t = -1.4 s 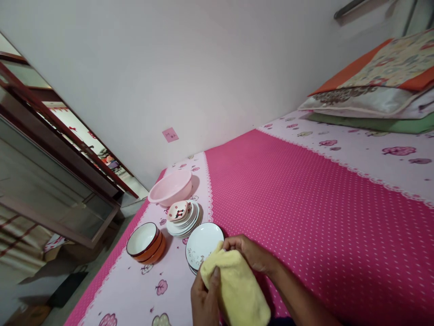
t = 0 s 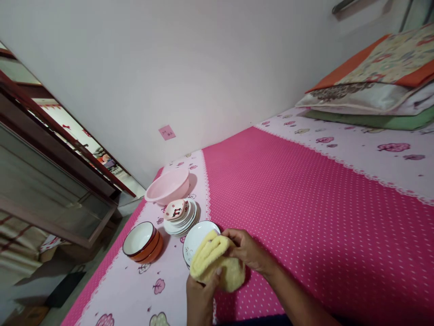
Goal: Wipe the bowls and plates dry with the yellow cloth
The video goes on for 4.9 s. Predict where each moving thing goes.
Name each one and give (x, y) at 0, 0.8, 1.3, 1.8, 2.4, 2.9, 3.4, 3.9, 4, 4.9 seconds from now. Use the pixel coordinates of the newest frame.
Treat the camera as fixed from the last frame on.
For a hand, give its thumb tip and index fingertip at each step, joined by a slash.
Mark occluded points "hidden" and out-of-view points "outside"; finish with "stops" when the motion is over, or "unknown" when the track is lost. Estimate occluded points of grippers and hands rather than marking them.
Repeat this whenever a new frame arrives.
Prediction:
yellow cloth: (217, 261) (215, 271) (213, 265) (219, 274) (246, 246) (248, 238) (247, 240) (255, 234) (254, 235) (254, 230)
left hand: (218, 265)/(209, 250) (196, 253)/(199, 243) (198, 253)/(198, 241) (203, 261)/(203, 256) (180, 271)/(179, 269) (184, 277)/(186, 266) (185, 272)/(185, 267) (185, 279)/(188, 267) (185, 279)/(188, 267) (174, 269)/(175, 260)
right hand: (221, 254)/(220, 246) (220, 278)/(214, 261) (224, 260)/(222, 252) (229, 276)/(224, 261) (243, 228)/(242, 228) (247, 223)/(250, 222) (244, 232)/(250, 228) (253, 226)/(254, 224) (253, 225)/(254, 224) (253, 222)/(256, 222)

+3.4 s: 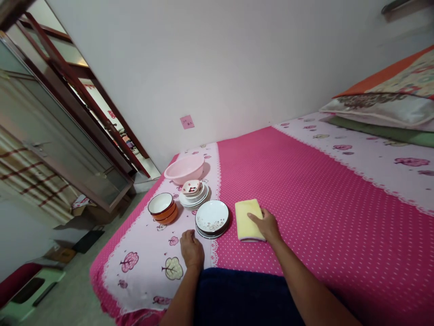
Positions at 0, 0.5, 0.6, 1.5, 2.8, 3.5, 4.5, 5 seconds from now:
yellow cloth: (250, 220) (257, 218) (256, 218) (257, 214) (251, 214) (245, 209) stops
left hand: (194, 235)/(195, 232) (193, 240)/(196, 232) (194, 240)/(197, 232) (186, 230)/(188, 225) (203, 213)/(201, 211) (199, 216)/(202, 213) (199, 216)/(200, 210) (201, 209)/(202, 206)
right hand: (248, 213)/(254, 212) (256, 210)/(257, 209) (257, 210)/(258, 210) (257, 206)/(259, 208) (252, 203)/(257, 202) (229, 214)/(231, 208) (227, 218)/(228, 213) (229, 215)/(231, 210)

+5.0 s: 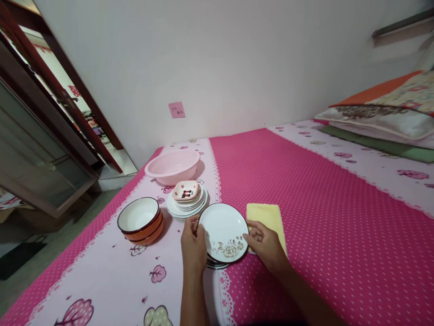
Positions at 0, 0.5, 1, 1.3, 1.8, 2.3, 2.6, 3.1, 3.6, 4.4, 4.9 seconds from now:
yellow cloth: (267, 225) (267, 225) (266, 229) (264, 228) (270, 214) (246, 229) (239, 232) (269, 217) (240, 255) (255, 218) (261, 253)
white floral plate with dark rim: (223, 233) (230, 228) (212, 220) (214, 220) (218, 222) (225, 225) (236, 228) (235, 228) (232, 225) (253, 232) (242, 231)
left hand: (203, 223)/(202, 218) (214, 220)/(217, 213) (198, 218)/(197, 210) (191, 217)/(196, 206) (191, 216)/(200, 205) (203, 216)/(217, 208) (205, 216)/(224, 214) (210, 215)/(227, 207) (207, 216)/(226, 210) (217, 216)/(237, 208) (220, 217)/(232, 212)
right hand: (243, 233)/(242, 224) (255, 220)/(253, 211) (273, 217)/(274, 214) (265, 223)/(263, 222) (274, 214)/(277, 213) (249, 246)/(229, 239) (232, 253)/(215, 244) (258, 230)/(243, 220) (237, 249)/(223, 238) (248, 232)/(235, 221) (268, 258)/(250, 265)

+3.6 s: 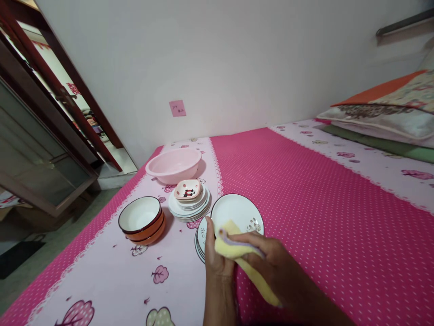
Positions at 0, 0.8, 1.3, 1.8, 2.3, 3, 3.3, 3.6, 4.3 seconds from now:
yellow cloth: (245, 255) (260, 218) (267, 254) (270, 206) (257, 247) (273, 217) (262, 250) (306, 234) (268, 217)
white floral plate with dark rim: (237, 225) (258, 232) (246, 231) (253, 233) (251, 233) (258, 238) (253, 235) (247, 231) (273, 251)
left hand: (211, 215)/(230, 210) (221, 216)/(241, 207) (224, 216)/(236, 211) (221, 214)/(243, 208) (223, 214)/(246, 213) (225, 213)/(248, 212) (226, 214)/(247, 213) (233, 217)/(236, 213) (263, 228)/(263, 220)
right hand: (243, 250)/(228, 239) (253, 233)/(240, 221) (275, 259)/(256, 266) (279, 220)/(264, 204) (266, 262)/(244, 265) (262, 228)/(244, 218) (269, 262)/(247, 265) (306, 211)/(297, 208) (278, 225)/(263, 204)

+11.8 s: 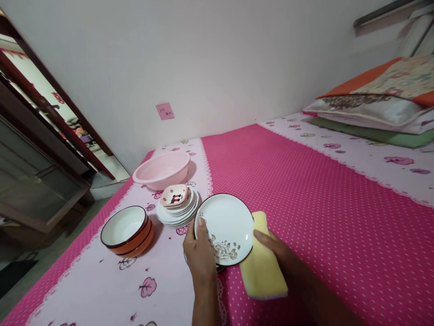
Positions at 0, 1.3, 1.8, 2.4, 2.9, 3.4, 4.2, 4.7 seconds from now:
yellow cloth: (262, 260) (270, 255) (263, 257) (275, 261) (254, 269) (257, 263) (262, 253) (274, 229)
white floral plate with dark rim: (224, 229) (234, 238) (233, 230) (236, 248) (231, 227) (232, 242) (213, 225) (231, 230)
left hand: (202, 216)/(202, 212) (217, 218)/(214, 210) (209, 219)/(204, 212) (216, 220)/(216, 212) (206, 221)/(208, 215) (213, 219)/(214, 213) (190, 221)/(190, 214) (211, 218)/(204, 212)
right hand: (251, 230)/(243, 232) (252, 236)/(250, 233) (249, 235)/(241, 235) (257, 243)/(252, 236) (247, 238)/(235, 243) unknown

